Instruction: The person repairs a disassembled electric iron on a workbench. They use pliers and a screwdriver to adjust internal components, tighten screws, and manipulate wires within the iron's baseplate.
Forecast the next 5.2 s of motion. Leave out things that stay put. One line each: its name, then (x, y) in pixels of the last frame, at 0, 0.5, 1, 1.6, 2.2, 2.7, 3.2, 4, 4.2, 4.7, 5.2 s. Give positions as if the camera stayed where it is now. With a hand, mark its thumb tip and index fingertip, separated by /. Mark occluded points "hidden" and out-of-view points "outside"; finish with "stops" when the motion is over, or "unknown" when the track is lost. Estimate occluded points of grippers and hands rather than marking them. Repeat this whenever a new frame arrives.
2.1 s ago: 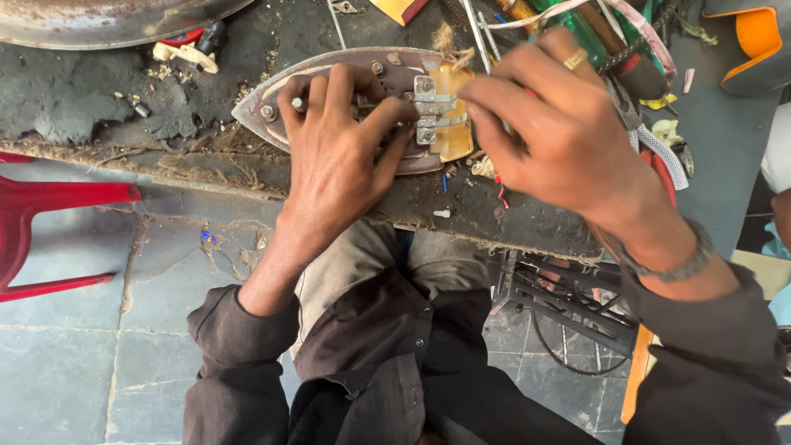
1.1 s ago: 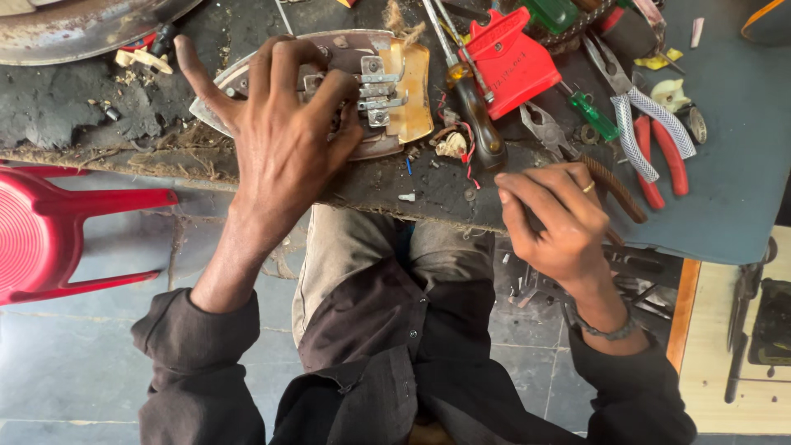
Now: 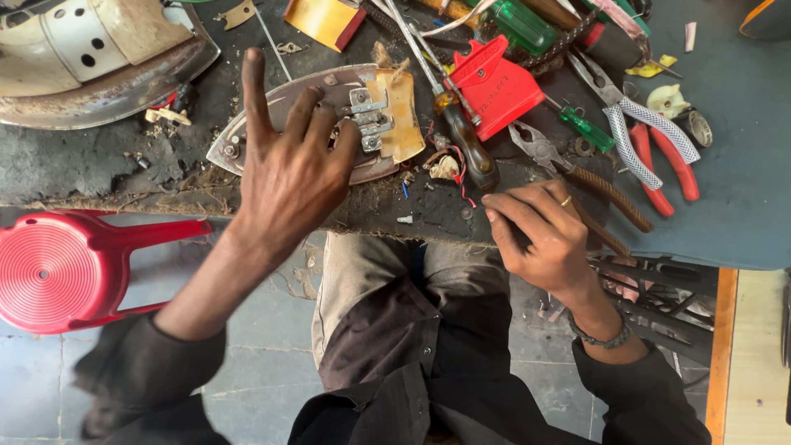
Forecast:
iron baseplate with metal terminals: (321, 126) (336, 130) (326, 126) (328, 132) (320, 130) (315, 130) (311, 132) (311, 137) (301, 133) (250, 158) (252, 152)
left hand: (327, 118)/(327, 132) (344, 113)/(313, 142) (336, 132)/(328, 121) (344, 143)/(328, 122) (337, 131)/(330, 116) (336, 115)/(322, 119) (336, 118)/(342, 99) (357, 122)/(328, 102) (357, 117)/(330, 95) (244, 149)/(241, 145) (247, 167)/(245, 160)
right hand: (492, 206)/(490, 197) (490, 209)/(490, 199) (487, 209)/(486, 199) (485, 211)/(486, 203) (483, 212)/(485, 203) (483, 213)/(485, 203) (481, 212)/(483, 200) (487, 207)/(482, 198) (485, 200)/(481, 194) (350, 137)/(343, 133) (332, 128)/(325, 118)

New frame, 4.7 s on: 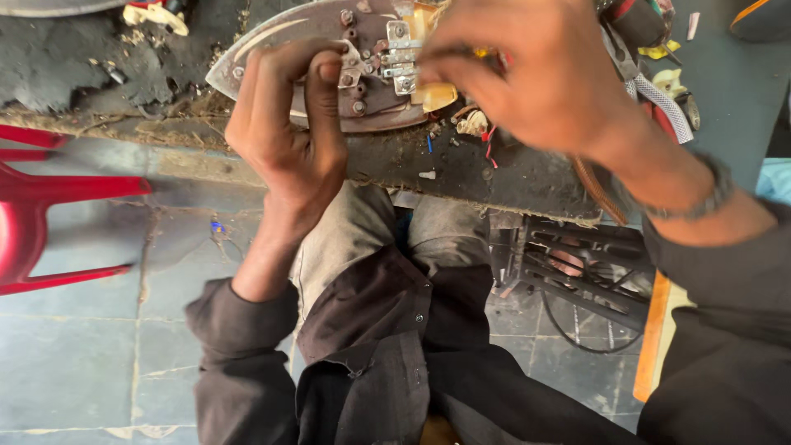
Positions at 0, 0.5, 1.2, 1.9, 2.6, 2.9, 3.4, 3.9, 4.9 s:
iron baseplate with metal terminals: (339, 64) (309, 66) (312, 69) (313, 67) (315, 68) (314, 66) (315, 70) (312, 76) (307, 80)
left hand: (334, 52)/(334, 45) (301, 84)/(300, 75) (308, 82)/(308, 80) (305, 83)/(308, 81) (307, 85)/(309, 84) (305, 87)/(310, 86) (307, 88)/(310, 86) stops
right hand: (442, 67)/(438, 61) (391, 63)/(382, 51) (390, 56)/(382, 50) (392, 53)/(385, 50) (397, 59)/(388, 50) (383, 64)/(389, 50) (399, 59)/(403, 52) (387, 72)/(396, 56) (388, 76)/(389, 62)

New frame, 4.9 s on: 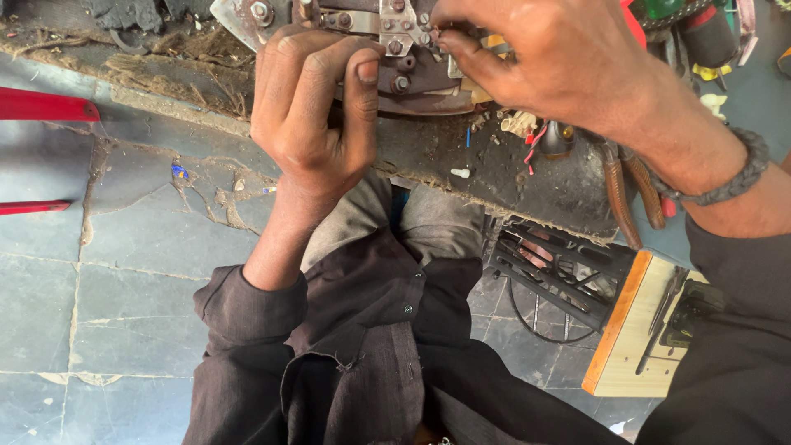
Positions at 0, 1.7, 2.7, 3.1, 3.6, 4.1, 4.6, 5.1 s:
iron baseplate with metal terminals: (368, 35) (374, 47) (387, 54) (387, 54) (382, 30) (403, 18) (414, 14) (411, 17)
left hand: (368, 43)/(365, 42) (369, 47)/(366, 45) (354, 67)/(353, 54) (310, 81)/(322, 53) (402, 82)/(424, 42) (429, 52)/(435, 16) (438, 42)/(435, 12) (437, 39)/outside
right hand: (452, 46)/(459, 28) (471, 47)/(469, 31) (485, 60)/(478, 49) (388, 141)/(379, 121) (505, 80)/(500, 64) (482, 33)/(479, 27) (478, 36)/(471, 26) (467, 41)/(472, 27)

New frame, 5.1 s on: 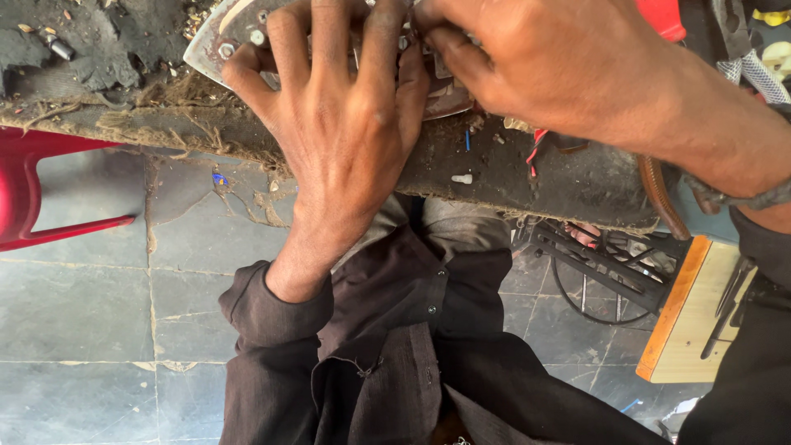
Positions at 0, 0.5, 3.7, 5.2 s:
iron baseplate with metal terminals: (349, 43) (349, 47) (343, 62) (385, 63)
left hand: (393, 52)/outside (402, 54)/(381, 1) (391, 64)/(382, 27) (402, 70)/(400, 24)
right hand: (433, 44)/(437, 26) (445, 42)/(441, 15) (494, 58)/(493, 42) (516, 79)/(521, 71)

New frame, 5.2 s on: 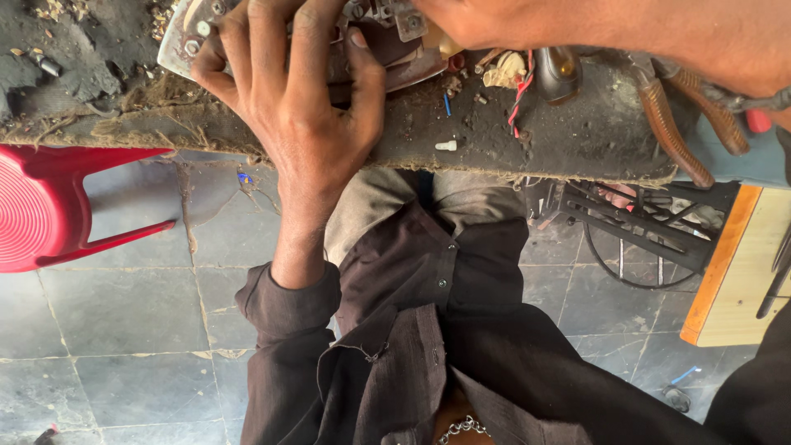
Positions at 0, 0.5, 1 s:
iron baseplate with metal terminals: (319, 31) (323, 29) (335, 8)
left hand: (351, 37)/outside (352, 43)/outside (368, 52)/(362, 0)

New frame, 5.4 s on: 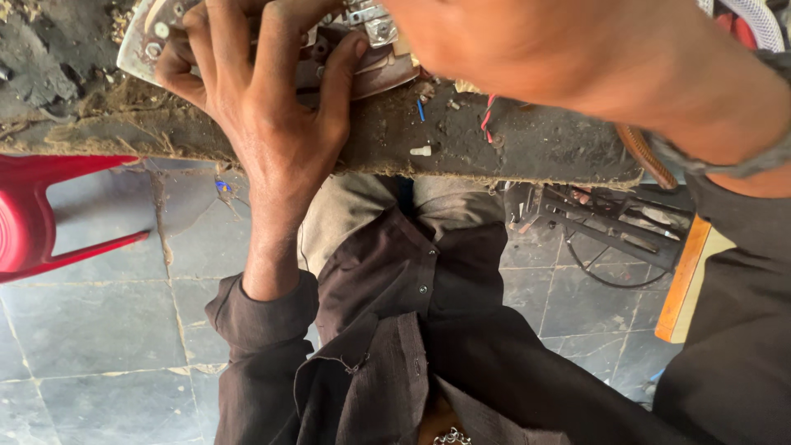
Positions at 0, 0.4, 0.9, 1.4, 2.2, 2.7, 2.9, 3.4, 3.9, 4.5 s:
iron baseplate with metal terminals: (274, 35) (275, 35) (278, 41) (292, 30) (321, 22) (344, 19) (340, 23) (293, 44) (278, 51) (273, 61)
small green-handled screwdriver: hidden hidden hidden hidden (664, 52) (679, 65) stops
left hand: (344, 57)/(316, 17) (352, 53)/(283, 2) (349, 63)/(279, 1) (351, 53)/outside (402, 116)/(406, 105) (405, 109)/(405, 94) (393, 105)/(390, 90) (329, 62)/(323, 31) (330, 77)/(323, 31) (341, 67)/(319, 29)

